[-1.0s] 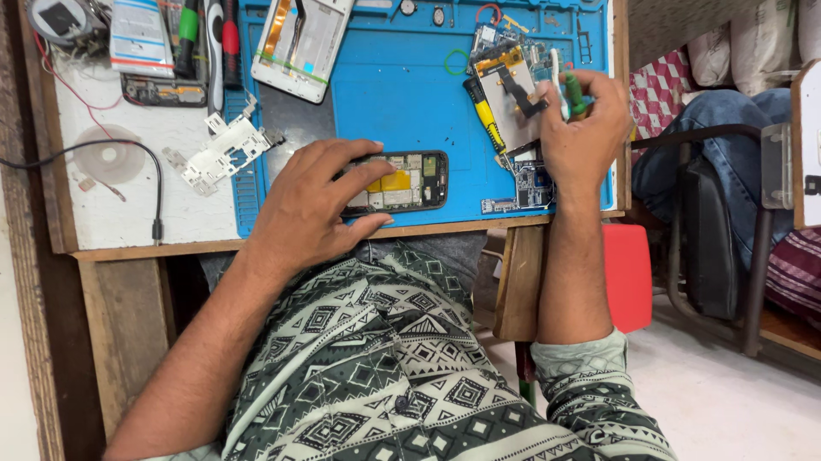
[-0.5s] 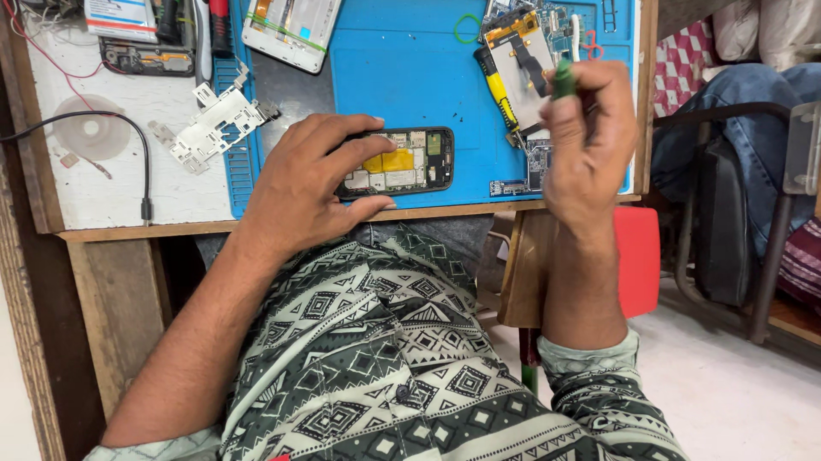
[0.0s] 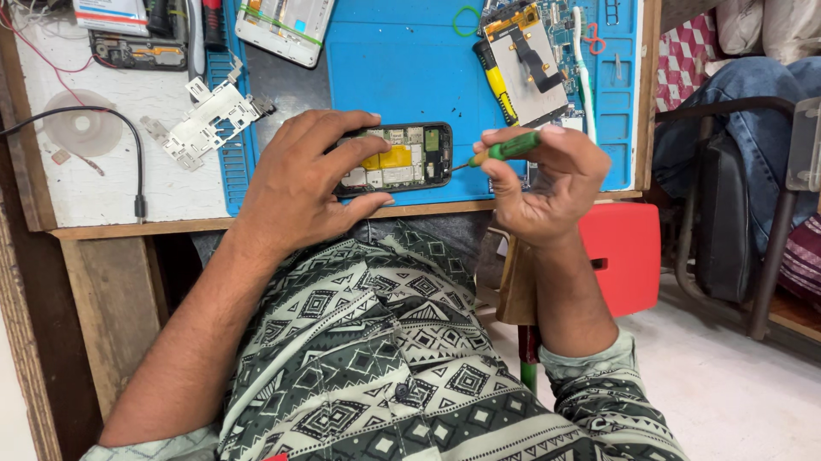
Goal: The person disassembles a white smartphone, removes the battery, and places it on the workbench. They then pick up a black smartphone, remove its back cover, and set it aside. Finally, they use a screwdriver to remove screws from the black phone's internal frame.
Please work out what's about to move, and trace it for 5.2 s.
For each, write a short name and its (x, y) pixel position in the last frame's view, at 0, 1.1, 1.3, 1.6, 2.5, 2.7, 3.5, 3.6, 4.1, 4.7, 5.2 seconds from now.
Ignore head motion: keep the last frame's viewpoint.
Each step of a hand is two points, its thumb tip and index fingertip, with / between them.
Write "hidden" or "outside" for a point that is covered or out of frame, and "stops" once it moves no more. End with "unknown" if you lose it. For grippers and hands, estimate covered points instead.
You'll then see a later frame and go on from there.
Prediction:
green-handled screwdriver: (500, 151) (517, 137) (514, 143) (513, 138) (469, 110) (466, 108) (451, 105) (448, 102) (433, 101) (444, 110) (465, 107)
opened black smartphone: (391, 159) (386, 161) (387, 161) (387, 161) (381, 164) (378, 164) (372, 171) (370, 172) (364, 175) (369, 170) (374, 168)
left hand: (386, 201)/(379, 144) (382, 206)/(374, 154) (382, 206)/(375, 157) (382, 206)/(374, 159) (376, 210)/(365, 161) (374, 210)/(363, 164) (373, 214)/(376, 143) (378, 215)/(378, 143) (396, 217)/(386, 141) (414, 192)/(403, 138) (417, 188)/(407, 136)
right hand: (485, 164)/(548, 129) (504, 147)/(567, 128) (498, 152)/(562, 133) (500, 149)/(561, 131) (448, 124)/(494, 86) (450, 122)/(492, 83) (433, 135)/(473, 81) (428, 130)/(467, 76) (416, 118)/(440, 65) (431, 125)/(467, 75) (438, 118)/(491, 65)

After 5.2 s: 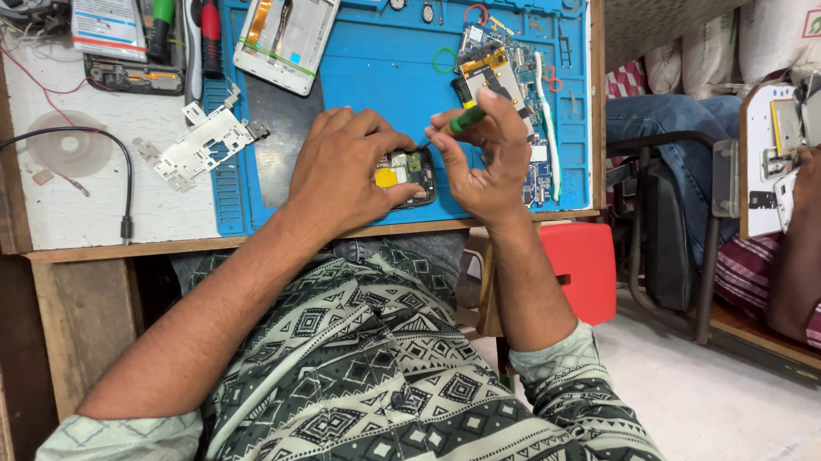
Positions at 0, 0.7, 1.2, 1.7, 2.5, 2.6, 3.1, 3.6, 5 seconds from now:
green-handled screwdriver: (462, 122) (485, 126) (518, 119) (498, 133) (470, 162) (478, 164) (465, 180) (463, 182) (447, 181)
left hand: (417, 195)/(407, 149) (422, 189)/(417, 148) (420, 122)/(418, 118) (393, 120)/(398, 117) (389, 224)/(387, 152) (388, 224)/(387, 153) (387, 223)/(387, 155) (386, 225)/(387, 149) (388, 221)/(383, 149)
right hand: (436, 132)/(485, 86) (456, 139)/(518, 92) (492, 123)/(572, 83) (469, 147)/(543, 98) (445, 169)/(503, 137) (452, 169)/(510, 135) (442, 191)/(496, 158) (439, 195)/(491, 163) (436, 204)/(470, 166)

